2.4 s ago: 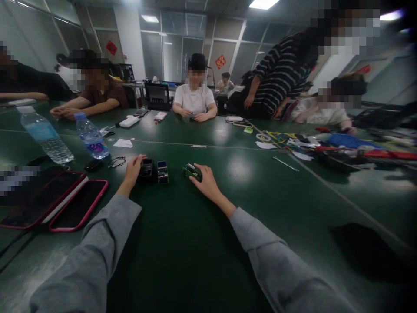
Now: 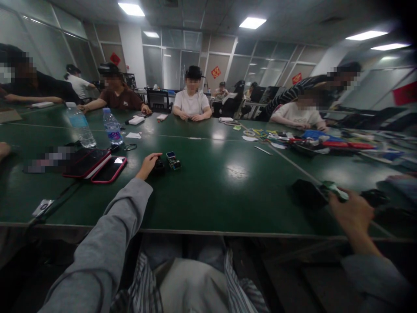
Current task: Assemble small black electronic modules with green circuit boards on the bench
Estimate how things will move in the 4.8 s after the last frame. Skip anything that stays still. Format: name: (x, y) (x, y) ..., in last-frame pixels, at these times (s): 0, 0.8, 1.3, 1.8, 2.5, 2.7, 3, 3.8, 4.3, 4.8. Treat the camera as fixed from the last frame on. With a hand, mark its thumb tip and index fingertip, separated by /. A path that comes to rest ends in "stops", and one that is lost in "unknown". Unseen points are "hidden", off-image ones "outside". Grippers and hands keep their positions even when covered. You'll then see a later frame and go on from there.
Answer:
green circuit board: (333, 190) (317, 183) (304, 189) (308, 187) (238, 167) (223, 162) (203, 156) (179, 146) stops
black rectangular base housing: (308, 193) (308, 193) (297, 194) (299, 193) (235, 171) (221, 166) (201, 159) (178, 151) stops
small module with display: (173, 160) (173, 160) (173, 160) (173, 160) (173, 160) (173, 160) (173, 160) (177, 164) (260, 182) (299, 188)
right hand: (332, 193)/(341, 189) (313, 186)/(324, 181) (300, 192)/(315, 186) (307, 190)/(317, 186) unknown

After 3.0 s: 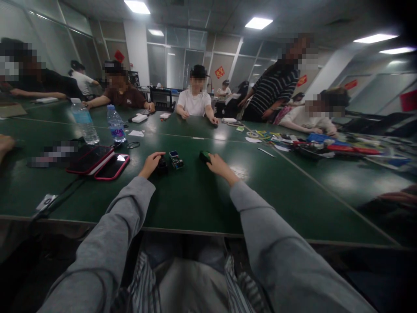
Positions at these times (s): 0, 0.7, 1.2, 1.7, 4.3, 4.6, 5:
green circuit board: (206, 156) (182, 146) stops
black rectangular base housing: (204, 159) (181, 150) stops
small module with display: (176, 159) (179, 163) (263, 184) (303, 191) hidden (255, 178) (187, 167)
black module cover shell: (162, 164) (162, 164) (160, 165) (161, 166) hidden (265, 173) (192, 165)
left hand: (160, 156)/(164, 154) (160, 157)/(165, 154) (157, 155)/(162, 152) (153, 159)/(158, 152) (168, 166)/(172, 163) stops
right hand: (209, 163)/(210, 156) (177, 172)/(178, 164) (267, 193)/(267, 185) (292, 187)/(297, 179) unknown

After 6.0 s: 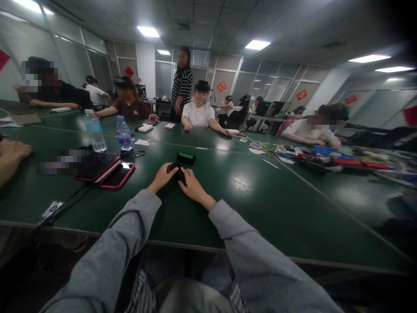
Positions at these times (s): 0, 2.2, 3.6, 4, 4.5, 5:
green circuit board: (186, 156) (196, 165) (195, 165) (195, 166) (195, 166) (195, 170)
black rectangular base housing: (186, 160) (194, 168) (193, 169) (193, 169) (193, 169) (193, 172)
black module cover shell: (177, 171) (178, 168) (180, 167) (173, 160) (178, 166) (175, 166)
left hand: (176, 169)/(173, 164) (179, 166)/(172, 158) (181, 168)/(175, 160) (177, 165)/(168, 151) (175, 171)/(179, 160) (173, 171)/(176, 163)
right hand: (179, 183)/(180, 168) (194, 172)/(199, 163) (193, 173)/(198, 164) (193, 174)/(199, 164) (193, 175)/(198, 164) (197, 177)/(196, 165)

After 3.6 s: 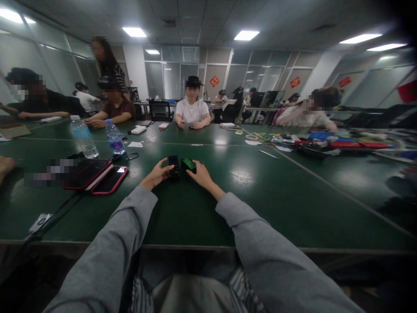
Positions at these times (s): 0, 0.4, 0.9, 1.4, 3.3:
green circuit board: (189, 163) (189, 163) (189, 163) (189, 167) (210, 159)
black rectangular base housing: (188, 166) (188, 167) (187, 166) (187, 170) (207, 166)
black module cover shell: (173, 166) (166, 159) (172, 164) (169, 165) (156, 160)
left hand: (174, 166)/(169, 159) (170, 163)/(160, 150) (168, 170)/(172, 159) (167, 171)/(169, 162) (150, 155)/(157, 157)
right hand: (188, 171)/(192, 161) (188, 172)/(193, 161) (188, 172)/(193, 161) (192, 174)/(190, 162) (209, 159)/(210, 160)

